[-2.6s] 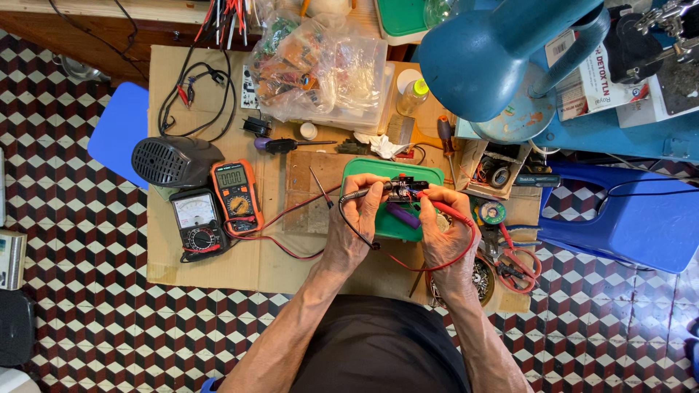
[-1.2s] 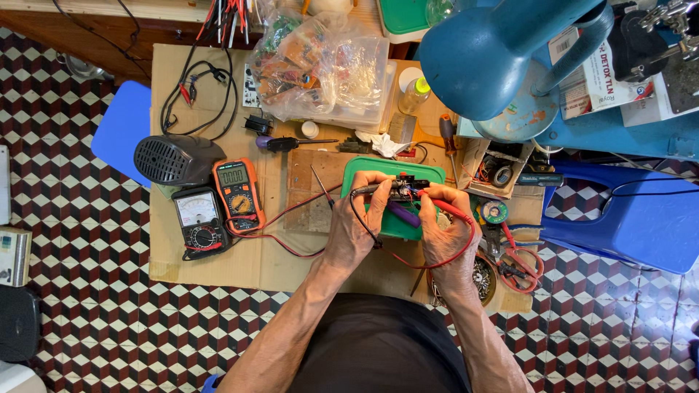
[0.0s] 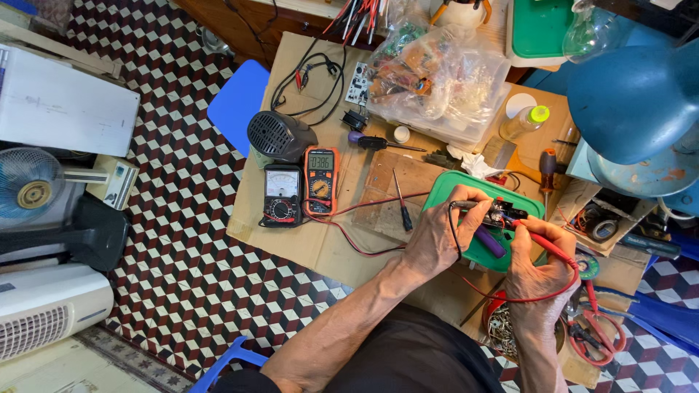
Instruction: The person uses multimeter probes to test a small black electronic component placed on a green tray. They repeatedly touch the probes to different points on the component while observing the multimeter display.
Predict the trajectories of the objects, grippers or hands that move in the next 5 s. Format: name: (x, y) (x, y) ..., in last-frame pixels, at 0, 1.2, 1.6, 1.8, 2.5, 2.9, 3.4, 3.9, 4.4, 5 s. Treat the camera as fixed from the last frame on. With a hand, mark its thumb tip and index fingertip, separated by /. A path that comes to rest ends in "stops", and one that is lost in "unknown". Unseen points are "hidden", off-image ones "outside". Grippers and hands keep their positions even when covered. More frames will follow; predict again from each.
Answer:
left hand: (478, 215)/(491, 198) (476, 204)/(476, 202) (477, 203)/(476, 201) (477, 204)/(476, 201) (485, 213)/(488, 200) (480, 213)/(490, 197) (489, 209)/(485, 197) stops

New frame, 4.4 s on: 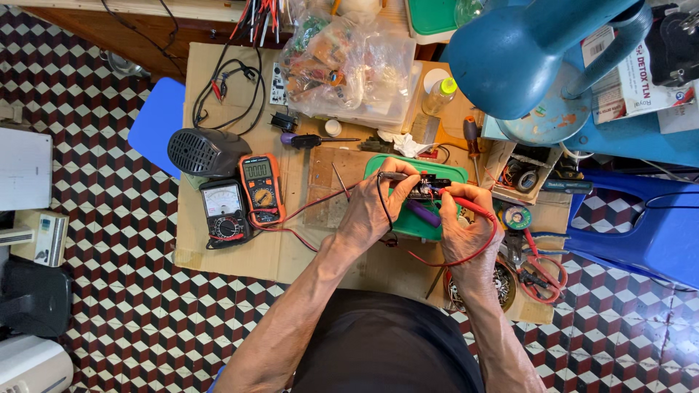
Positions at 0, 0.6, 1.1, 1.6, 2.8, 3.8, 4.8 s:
black multimeter probe: (396, 176) (394, 176) (387, 175) stops

